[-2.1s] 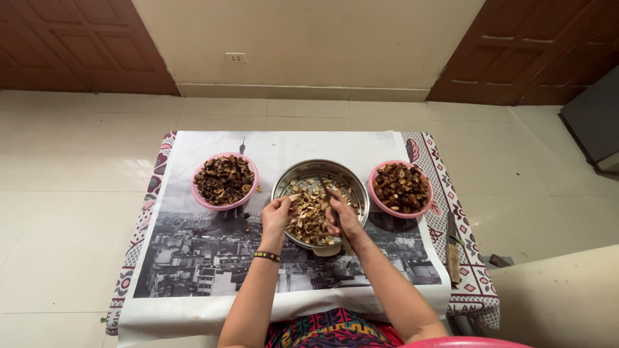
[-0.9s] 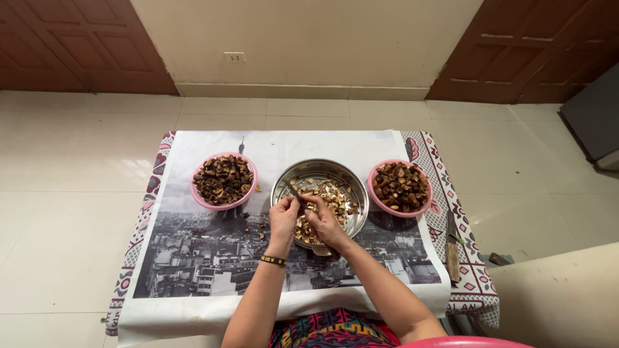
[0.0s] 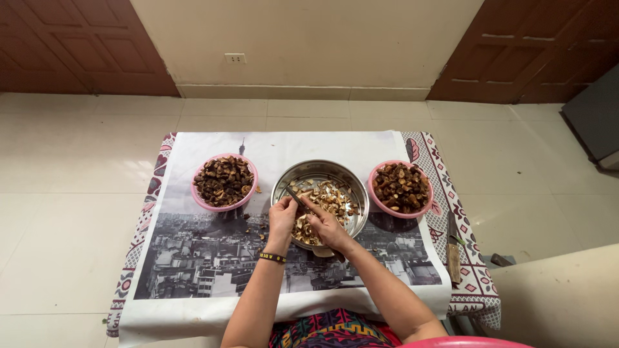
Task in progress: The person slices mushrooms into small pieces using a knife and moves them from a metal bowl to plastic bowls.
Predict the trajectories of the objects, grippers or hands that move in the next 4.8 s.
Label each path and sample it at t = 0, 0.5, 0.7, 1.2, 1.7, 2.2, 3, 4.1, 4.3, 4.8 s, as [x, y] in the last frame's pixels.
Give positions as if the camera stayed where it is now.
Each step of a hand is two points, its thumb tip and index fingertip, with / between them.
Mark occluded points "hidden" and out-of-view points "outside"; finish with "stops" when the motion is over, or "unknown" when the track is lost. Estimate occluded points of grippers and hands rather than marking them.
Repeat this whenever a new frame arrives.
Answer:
dark-bladed kitchen knife: [311, 216] [314, 216] [330, 215] [311, 215] [319, 217] [315, 211] [329, 215] [333, 213] [311, 215] [311, 215]
right hand: [308, 216]/[303, 195] [309, 208]/[302, 198] [326, 200]/[320, 188] [309, 216]/[303, 197] [316, 208]/[307, 195] [315, 212]/[312, 191] [324, 204]/[320, 185] [328, 203]/[326, 185] [309, 221]/[305, 196] [309, 212]/[302, 199]

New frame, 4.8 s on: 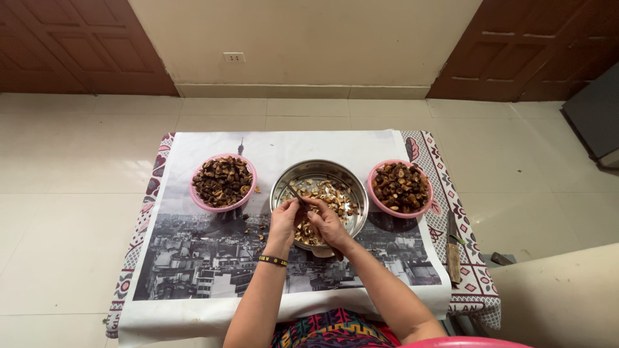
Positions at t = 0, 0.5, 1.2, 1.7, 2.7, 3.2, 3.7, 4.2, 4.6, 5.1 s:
dark-bladed kitchen knife: [310, 215] [315, 214] [321, 219] [311, 216] [340, 214] [312, 213] [318, 214] [347, 210] [339, 214] [338, 213]
brown mushroom piece: [297, 201] [297, 198] [302, 200] [294, 201] [298, 196] [300, 198] [302, 199] [298, 197] [311, 195] [307, 196]
left hand: [295, 201]/[299, 199] [293, 197]/[301, 196] [298, 199]/[303, 199] [294, 196]/[300, 195] [290, 197]/[297, 196] [295, 198]/[302, 198] [301, 197]/[305, 197] [292, 198]/[295, 196] [308, 196]/[312, 195] [308, 195]/[309, 206]
right hand: [308, 211]/[301, 199] [313, 218]/[305, 196] [315, 208]/[307, 199] [311, 221]/[304, 198] [336, 204]/[336, 184] [308, 218]/[304, 195] [318, 208]/[307, 199] [346, 196]/[335, 187] [338, 204]/[325, 200] [337, 201]/[323, 198]

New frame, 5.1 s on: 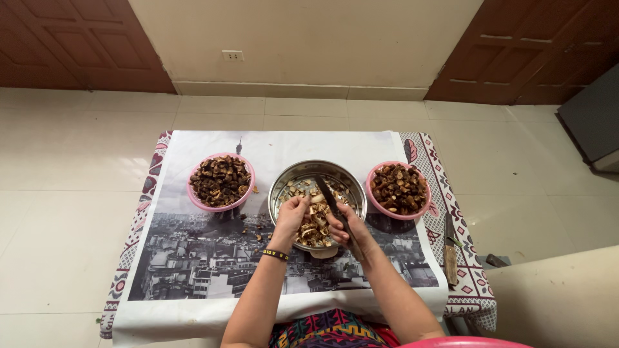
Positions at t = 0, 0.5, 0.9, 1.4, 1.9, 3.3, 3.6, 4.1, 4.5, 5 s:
dark-bladed kitchen knife: [338, 215] [334, 219] [334, 219] [323, 222] [319, 219] [343, 218] [337, 220] [290, 225] [279, 225] [272, 232]
brown mushroom piece: hidden hidden hidden hidden hidden hidden [225, 174] [257, 201] [261, 213] [257, 221]
left hand: [308, 196]/[308, 207] [314, 203]/[314, 207] [314, 203]/[315, 204] [309, 201]/[313, 202] [307, 201]/[310, 202] [227, 177]/[229, 174] [229, 174]/[226, 171] [253, 203]/[256, 200] [260, 217]/[261, 212] [261, 221]/[256, 217]
right hand: [337, 203]/[323, 199] [335, 210]/[320, 211] [333, 210]/[321, 215] [322, 219]/[316, 199] [319, 215]/[312, 201] [344, 209]/[331, 207] [336, 209]/[330, 226] [291, 220]/[278, 207] [277, 223]/[267, 208] [267, 233]/[264, 213]

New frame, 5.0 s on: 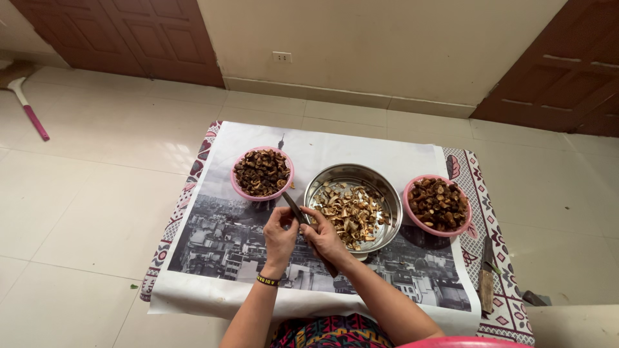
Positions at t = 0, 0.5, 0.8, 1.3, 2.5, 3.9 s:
dark-bladed kitchen knife: [307, 228] [307, 230] [313, 230] [337, 229] [347, 223] [356, 223]
brown mushroom piece: [294, 216] [288, 213] [295, 211] [323, 209] [336, 210] [342, 208]
left hand: [298, 216]/[293, 212] [284, 217]/[284, 210] [290, 214]/[290, 211] [321, 210]/[325, 203] [334, 206]/[338, 200] [334, 206]/[339, 202]
right hand: [303, 228]/[301, 209] [306, 224]/[299, 211] [313, 223]/[304, 209] [335, 230]/[334, 205] [345, 226]/[348, 202] [357, 218]/[348, 209]

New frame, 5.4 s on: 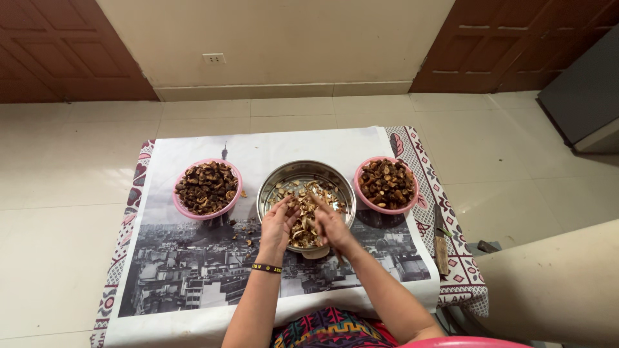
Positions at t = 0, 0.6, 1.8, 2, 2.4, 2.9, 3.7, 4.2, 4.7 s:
dark-bladed kitchen knife: [322, 221] [302, 219] [308, 224] [305, 224] [305, 219] [319, 223] [305, 217] stops
right hand: [315, 211]/[310, 194] [299, 222]/[297, 199] [306, 223]/[301, 200] [304, 226]/[301, 198] [301, 223]/[300, 201] [315, 214]/[313, 196] [302, 217]/[299, 201] [305, 221]/[299, 198] [301, 222]/[300, 201]

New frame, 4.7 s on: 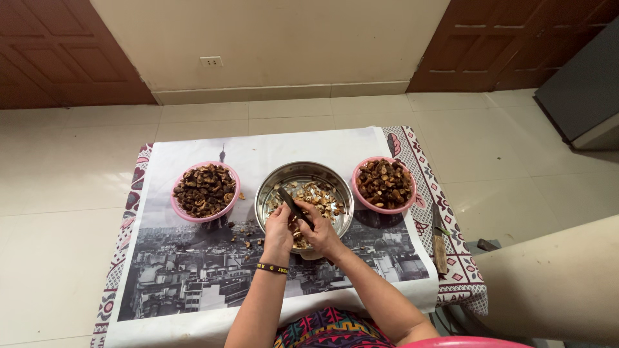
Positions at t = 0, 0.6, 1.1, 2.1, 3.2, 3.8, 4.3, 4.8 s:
dark-bladed kitchen knife: [305, 219] [311, 224] [309, 220] [302, 222] [303, 221] [320, 220] [302, 218] [301, 220]
right hand: [300, 223]/[298, 202] [307, 215]/[299, 202] [305, 218]/[301, 198] [298, 221]/[297, 197] [298, 218]/[296, 197] [319, 206]/[310, 198] [298, 217]/[300, 203] [299, 218]/[295, 200]

